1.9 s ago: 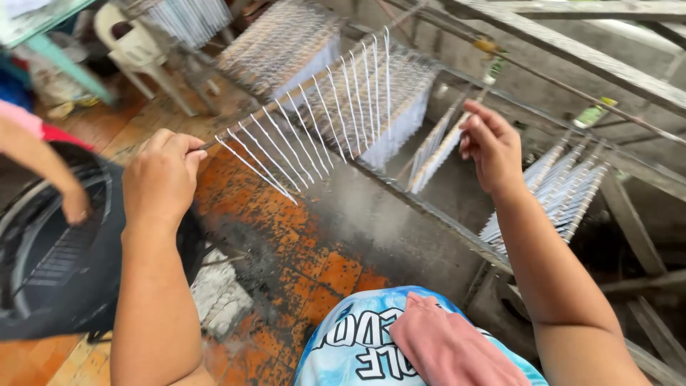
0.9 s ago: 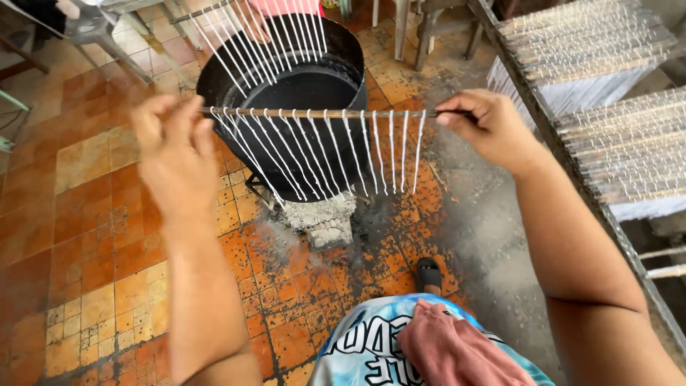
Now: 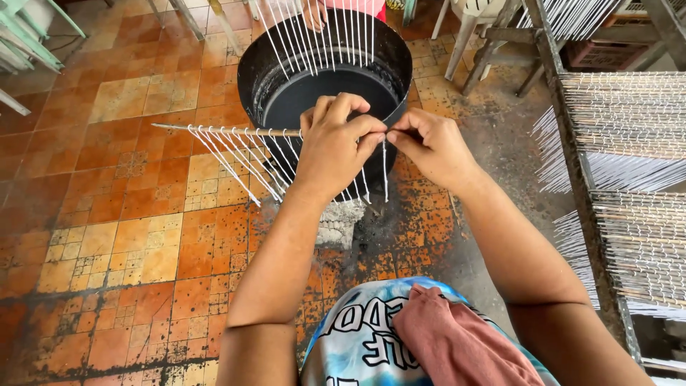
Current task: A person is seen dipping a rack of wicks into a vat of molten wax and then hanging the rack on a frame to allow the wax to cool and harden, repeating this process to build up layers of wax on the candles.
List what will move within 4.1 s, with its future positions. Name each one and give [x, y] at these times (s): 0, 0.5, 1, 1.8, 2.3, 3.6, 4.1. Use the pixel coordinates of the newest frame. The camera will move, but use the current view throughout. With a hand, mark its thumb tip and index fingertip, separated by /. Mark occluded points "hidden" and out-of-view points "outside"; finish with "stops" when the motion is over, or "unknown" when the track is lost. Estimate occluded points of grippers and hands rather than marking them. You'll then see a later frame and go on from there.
wooden rod with hanging white wicks: [277, 152] [286, 144] [282, 142] [315, 138] [336, 131] [395, 129] [352, 49]
left hand: [380, 133]/[381, 133] [377, 124]/[374, 123] [368, 119]/[364, 118] [307, 92]/[311, 86] [213, 150]/[189, 121] [357, 125]/[350, 125] [317, 33]/[312, 41]
right hand: [389, 137]/[396, 136] [411, 120]/[413, 128] [421, 111]/[422, 122] [432, 104]/[434, 115] [473, 86]/[477, 95] [517, 80]/[516, 81] [495, 48]/[506, 67]

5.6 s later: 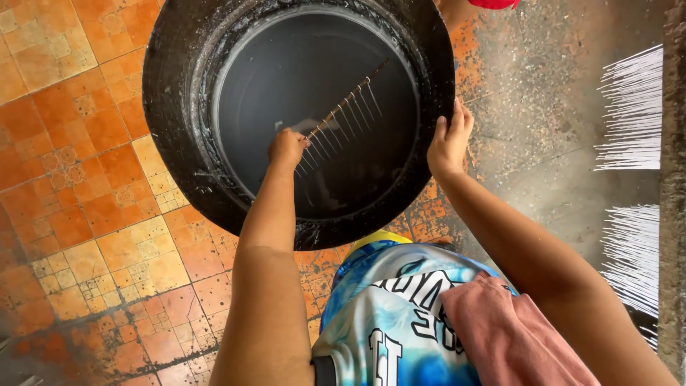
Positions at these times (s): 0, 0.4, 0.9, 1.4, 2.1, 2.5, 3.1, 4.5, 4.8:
wooden rod with hanging white wicks: [330, 127] [329, 126] [332, 126] [330, 128] [308, 103] [280, 78] [220, 26] [319, 124] [317, 117]
left hand: [309, 143]/[306, 141] [312, 144]/[309, 140] [316, 145]/[312, 142] [317, 148]/[313, 145] [286, 116]/[283, 113] [254, 92]/[251, 89] [162, 19]/[157, 21] [298, 141]/[295, 139] [299, 136]/[297, 135]

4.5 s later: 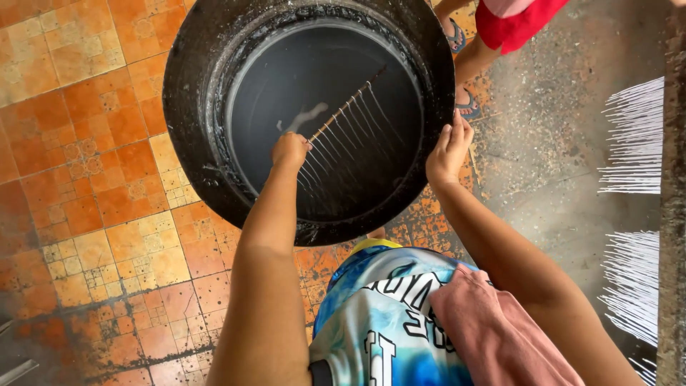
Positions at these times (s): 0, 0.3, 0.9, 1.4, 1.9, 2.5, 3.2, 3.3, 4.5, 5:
wooden rod with hanging white wicks: [330, 131] [329, 125] [329, 124] [323, 124] [313, 140] [312, 191] [297, 230] [270, 238] [297, 217] [280, 211]
left hand: [309, 146]/[306, 144] [311, 142]/[309, 140] [312, 142]/[309, 141] [304, 141]/[301, 138] [270, 156]/[268, 151] [251, 191]/[198, 118] [465, 129]/[445, 108] [455, 138]/[436, 95] [286, 298]/[285, 299] [316, 229]/[313, 211]
right hand: [449, 126]/[457, 109] [451, 129]/[457, 110] [452, 130]/[458, 109] [450, 126]/[458, 108] [432, 73]/[431, 33] [500, 75]/[493, 74] [519, 103]/[517, 107] [522, 100]/[521, 107] [618, 47]/[585, 74] [634, 18]/[593, 53]

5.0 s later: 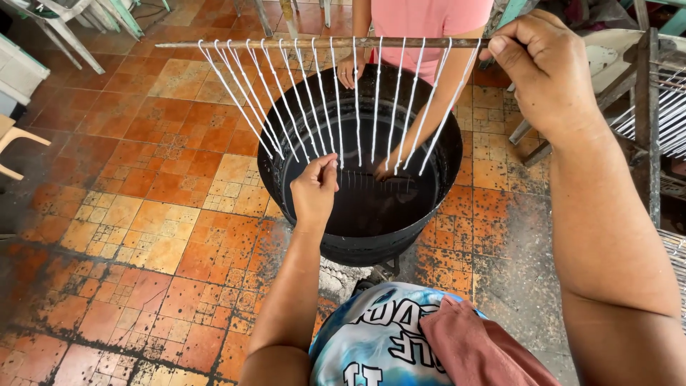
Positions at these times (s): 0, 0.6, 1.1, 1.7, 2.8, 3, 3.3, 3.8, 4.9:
wooden rod with hanging white wicks: [334, 86] [340, 88] [336, 89] [339, 89] [360, 115] [359, 116] [359, 116] [359, 118] [352, 124]
left hand: [332, 165]/[336, 156] [262, 166]/[264, 156] [277, 162]/[275, 139] [294, 172]/[289, 151] [248, 125]/[232, 85] [263, 128]/[251, 89] [271, 129]/[259, 89] [281, 127]/[270, 85] [340, 103]/[350, 91]
right hand: [498, 36]/[487, 52] [498, 39]/[490, 53] [506, 38]/[497, 51] [509, 37]/[501, 49] [512, 73]/[504, 81] [511, 74]/[503, 83] [510, 76]/[503, 84] [511, 78]/[501, 86] [501, 80]/[494, 89]

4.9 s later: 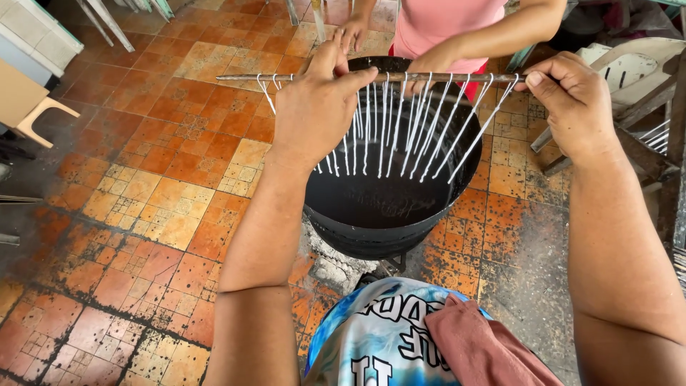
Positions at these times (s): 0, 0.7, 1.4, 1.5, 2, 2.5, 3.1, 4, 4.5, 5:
wooden rod with hanging white wicks: [373, 109] [378, 131] [371, 175] [373, 172] [375, 175] [374, 172] [379, 150] [376, 135] stops
left hand: [363, 84]/[375, 73] [347, 119]/[345, 112] [356, 170]/[355, 169] [357, 171]/[357, 169] [362, 178]/[363, 176] [362, 173]/[362, 171] [355, 146]/[356, 145] [349, 115]/[348, 123] stops
right hand: [530, 73]/[521, 83] [486, 116]/[490, 92] [456, 186]/[474, 183] [458, 189]/[475, 183] [464, 195]/[479, 185] [463, 194]/[478, 184] [467, 159]/[489, 143] [442, 117]/[446, 110] [458, 113]/[463, 105] [474, 96]/[482, 81]

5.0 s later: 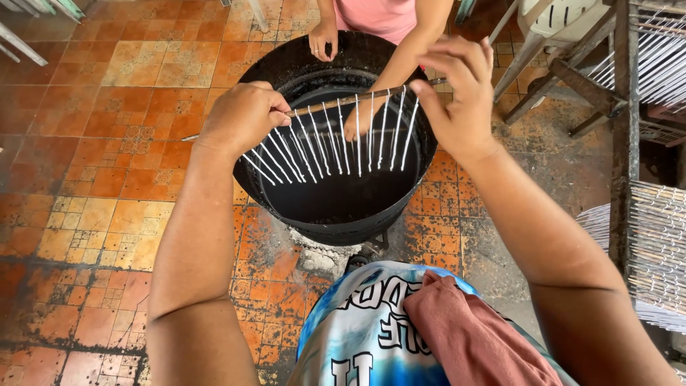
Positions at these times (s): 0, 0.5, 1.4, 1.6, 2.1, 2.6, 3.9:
wooden rod with hanging white wicks: [316, 129] [337, 162] [339, 161] [338, 160] [339, 152] [310, 136] [411, 158]
left hand: [289, 119]/[286, 120] [306, 164]/[307, 164] [327, 166]/[327, 164] [327, 165]/[326, 164] [322, 155]/[321, 153] [298, 127]/[299, 124] [372, 115]/[375, 109]
right hand: [414, 78]/[419, 59] [399, 167]/[397, 167] [395, 179]/[381, 172] [395, 178]/[382, 174] [415, 186]/[404, 176] outside outside

